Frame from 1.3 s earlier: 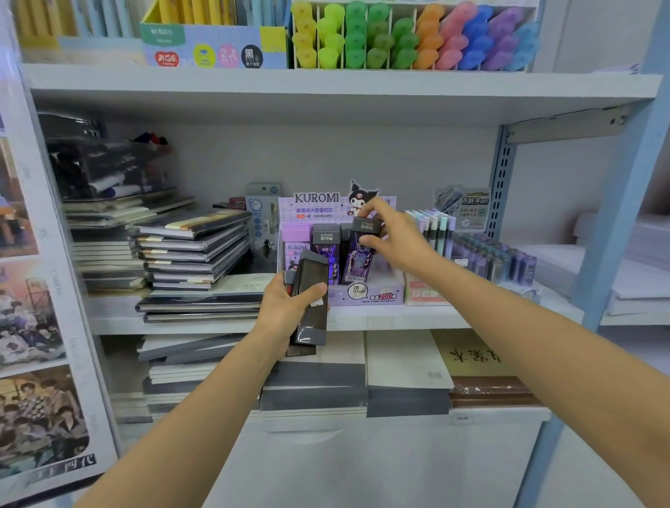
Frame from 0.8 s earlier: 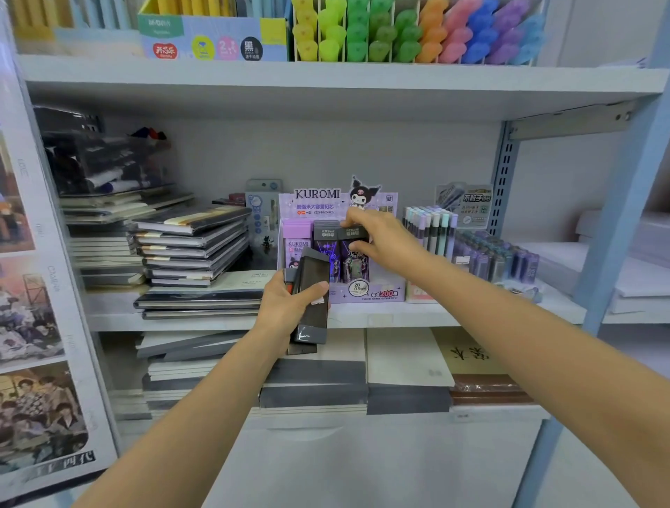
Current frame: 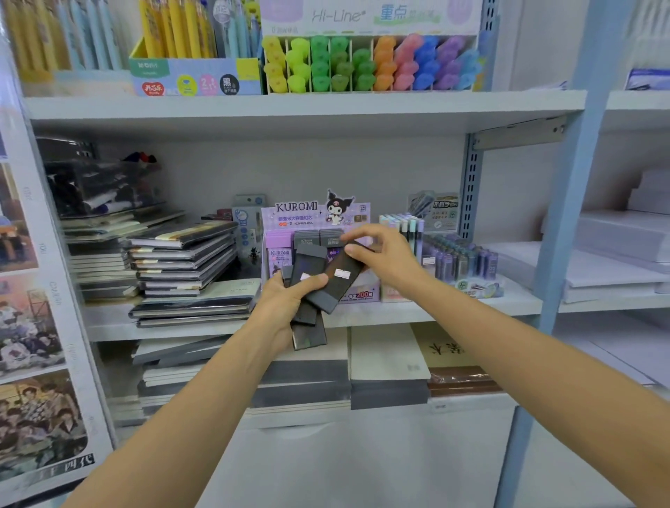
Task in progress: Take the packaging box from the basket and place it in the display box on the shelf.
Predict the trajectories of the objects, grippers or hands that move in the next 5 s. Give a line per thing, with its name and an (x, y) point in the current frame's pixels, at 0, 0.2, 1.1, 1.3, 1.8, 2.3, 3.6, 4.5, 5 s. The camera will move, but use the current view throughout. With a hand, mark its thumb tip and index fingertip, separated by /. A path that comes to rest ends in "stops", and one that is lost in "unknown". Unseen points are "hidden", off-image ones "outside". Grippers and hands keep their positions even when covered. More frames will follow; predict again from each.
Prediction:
dark box with purple character print: (338, 279) (339, 274) (352, 261) (352, 238) (359, 240) (356, 249) hidden hidden hidden
dark box with orange print: (307, 285) (303, 281) (317, 267) (311, 259) (316, 285) (313, 289) (374, 224) (359, 250) (360, 251)
dark box with brown print: (308, 327) (309, 318) (318, 311) (312, 303) (311, 325) (303, 327) (318, 289) (314, 299) (311, 300)
left hand: (326, 277)/(313, 271) (325, 265)/(314, 265) (337, 261)/(327, 256) (319, 254)/(320, 250) (322, 279)/(318, 273) (318, 283)/(315, 277) (317, 263)/(326, 261) (317, 272)/(321, 270) (314, 274)/(319, 271)
right hand: (346, 246)/(341, 237) (350, 284)/(337, 251) (353, 236)/(345, 217) (363, 213)/(364, 205) (362, 227)/(364, 219) (356, 227)/(356, 217) (376, 207)/(375, 184) (352, 234)/(349, 234) (357, 228)/(352, 221)

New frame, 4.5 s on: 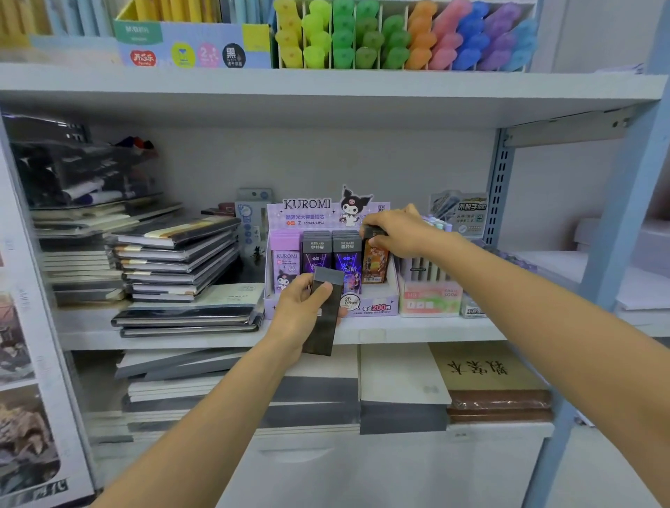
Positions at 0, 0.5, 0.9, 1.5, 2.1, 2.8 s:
dark box with brown print: (323, 311) (320, 312) (324, 302) (361, 285) (381, 254) (376, 261)
left hand: (328, 281)/(332, 278) (325, 282)/(330, 280) (329, 274)/(326, 268) (345, 249)/(377, 265) (347, 323)/(350, 280) (345, 327)/(350, 284)
right hand: (368, 237)/(365, 237) (374, 230)/(369, 223) (354, 221)/(349, 221) (381, 242)/(371, 244) (374, 227)/(374, 226) (376, 234)/(368, 232)

